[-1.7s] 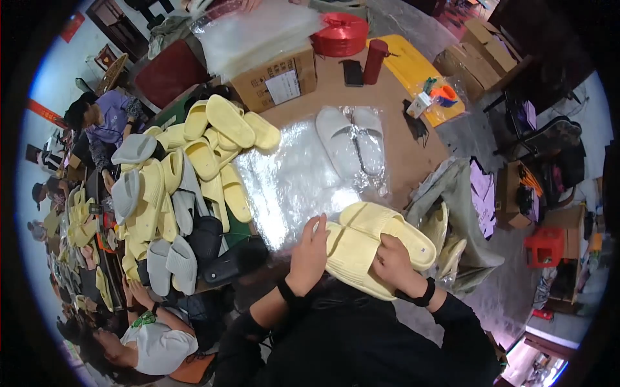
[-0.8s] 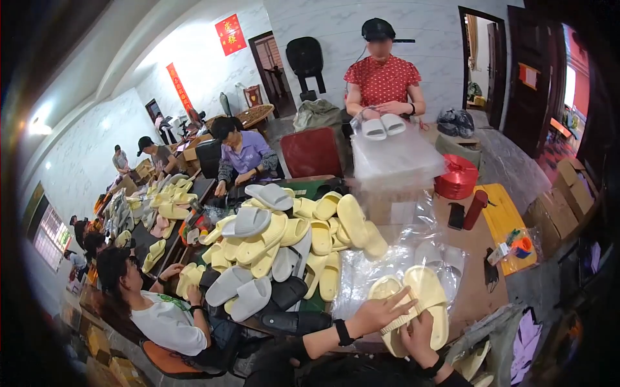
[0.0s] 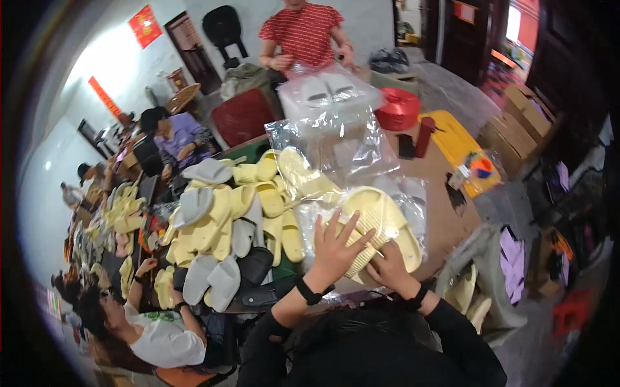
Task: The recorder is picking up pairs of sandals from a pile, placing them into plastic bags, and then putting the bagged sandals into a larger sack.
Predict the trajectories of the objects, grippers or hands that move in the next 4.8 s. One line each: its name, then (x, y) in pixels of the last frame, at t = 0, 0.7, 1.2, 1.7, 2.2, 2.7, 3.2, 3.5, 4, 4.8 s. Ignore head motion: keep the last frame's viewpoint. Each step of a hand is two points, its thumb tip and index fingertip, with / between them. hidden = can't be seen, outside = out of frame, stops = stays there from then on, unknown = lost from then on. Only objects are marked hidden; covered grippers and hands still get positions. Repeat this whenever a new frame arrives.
pair of yellow sandals: (378, 232) (382, 254) (404, 218) (394, 195) (408, 189) (415, 186) (386, 187) (390, 208) (495, 295) (476, 290)
bagged pair of gray sandals: (402, 198) (402, 198) (402, 198) (413, 214) (421, 225) (423, 218) hidden hidden hidden (488, 288)
clear plastic bag: (339, 169) (379, 258) (392, 232) (405, 214) (420, 201) (426, 197) (391, 204) (392, 224) (482, 312) (475, 301)
left hand: (362, 245)/(373, 231) (372, 258)/(379, 253) (382, 213)/(389, 201) (295, 374)/(299, 379) (320, 380)/(331, 384) (318, 386)/outside (275, 385)/outside (254, 332)/(254, 335) (377, 293)/(381, 290) (411, 321)/(415, 325)
right hand: (369, 262)/(369, 247) (373, 260)/(374, 247) (430, 229)/(430, 223) (434, 217)/(437, 215) (436, 224)/(436, 227) (455, 215)/(452, 212) (425, 213)/(422, 217) (435, 253)/(432, 250) (480, 360)/(482, 351) (485, 338)/(495, 325)

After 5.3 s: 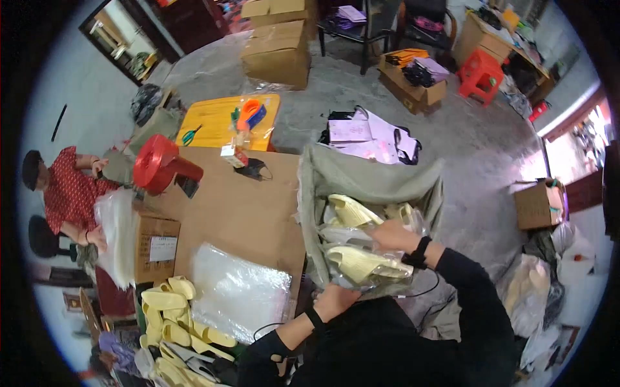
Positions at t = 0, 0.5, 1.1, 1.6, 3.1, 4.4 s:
pair of yellow sandals: (366, 264) (347, 247) stops
clear plastic bag: (370, 268) (342, 247) stops
pair of gray sandals: (156, 374) (156, 374) (156, 374) (157, 370) (147, 329) (249, 280)
left hand: (357, 295)/(353, 296) (358, 297)/(357, 298) (231, 335)/(218, 336) (157, 377)/(153, 385) (152, 342)/(150, 332) (293, 317)/(288, 305)
right hand: (381, 240)/(376, 232) (352, 214)/(352, 209) (318, 232)/(310, 222) (268, 330)/(261, 322) (228, 365)/(198, 333) (260, 289)/(254, 285)

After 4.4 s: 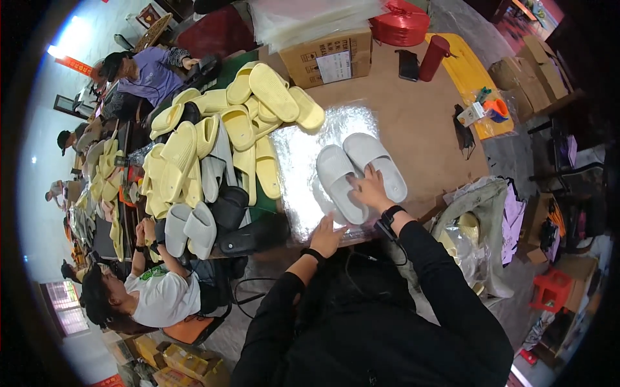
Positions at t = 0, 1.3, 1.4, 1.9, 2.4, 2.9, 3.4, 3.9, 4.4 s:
pair of gray sandals: (359, 176) (387, 234) (388, 236) (381, 257) (375, 261) (360, 245) (375, 210) (341, 180) (385, 167)
clear plastic bag: (325, 169) (334, 170) (332, 169) (336, 169) (336, 169) (336, 163) (329, 164) (341, 168) (377, 168)
left hand: (337, 237)/(346, 224) (333, 205)/(330, 203) (336, 211)/(333, 209) (336, 230)/(341, 220) (333, 226)/(334, 207) (317, 211)/(319, 204) (328, 221)/(335, 203) (371, 243)/(386, 233) (395, 259)/(409, 250)
right hand: (354, 192)/(351, 182) (407, 230)/(397, 227) (411, 231)/(399, 228) (403, 255)/(392, 252) (390, 260)/(381, 258) (375, 246)/(367, 242) (373, 222)/(381, 221) (378, 194)/(373, 187) (388, 179)/(391, 172)

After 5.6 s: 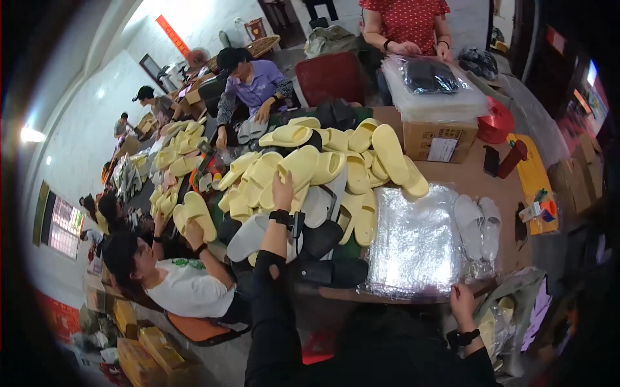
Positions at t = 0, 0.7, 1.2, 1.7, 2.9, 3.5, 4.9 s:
pair of yellow sandals: (289, 174) (439, 158) (443, 244) (411, 242) (415, 242) (416, 241) (417, 233)
snack in a clear bag: (545, 221) (545, 221) (545, 221) (545, 221) (545, 221) (545, 221) (524, 212)
left hand: (289, 175)/(278, 171) (403, 154)/(403, 129) (444, 235)/(438, 217) (420, 261)/(420, 253) (402, 249)/(404, 241) (413, 239)/(401, 233) (405, 296)/(410, 282)
right hand: (454, 288)/(455, 287) (443, 267)/(447, 255) unknown

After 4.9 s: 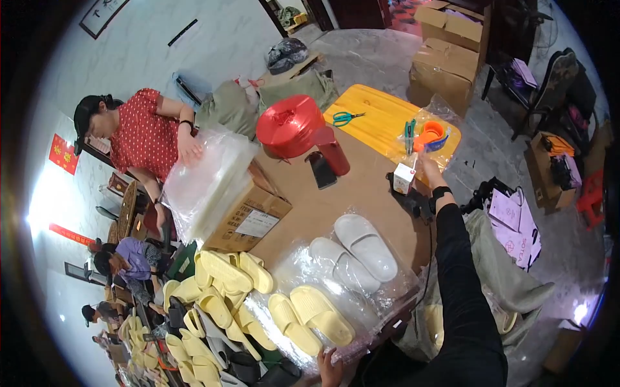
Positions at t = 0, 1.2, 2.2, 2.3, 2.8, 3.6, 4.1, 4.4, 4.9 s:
snack in a clear bag: (418, 158) (297, 326) outside outside outside hidden hidden hidden hidden
left hand: (342, 359)/(336, 348) (307, 356)/(283, 316) outside outside outside unknown
right hand: (420, 153)/(415, 159) (365, 378)/(341, 328) outside outside outside unknown

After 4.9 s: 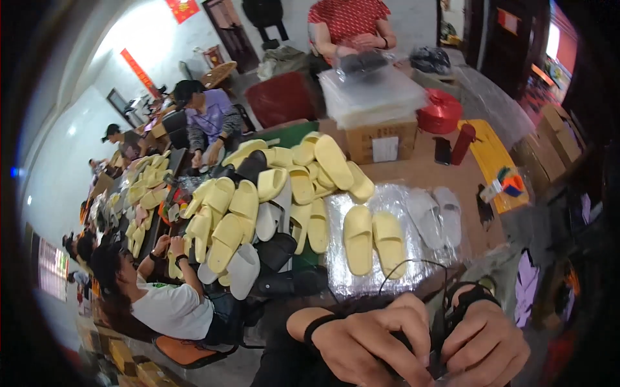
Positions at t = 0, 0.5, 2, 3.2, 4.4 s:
snack in a clear bag: (436, 380) outside (494, 222) (500, 200) (503, 193)
left hand: outside outside/(372, 384) (481, 233)/(478, 207) (414, 288)/(409, 286) (363, 303)/(365, 294)
right hand: outside outside (505, 243)/(513, 222) (500, 202)/(502, 198) (354, 250)/(360, 240)

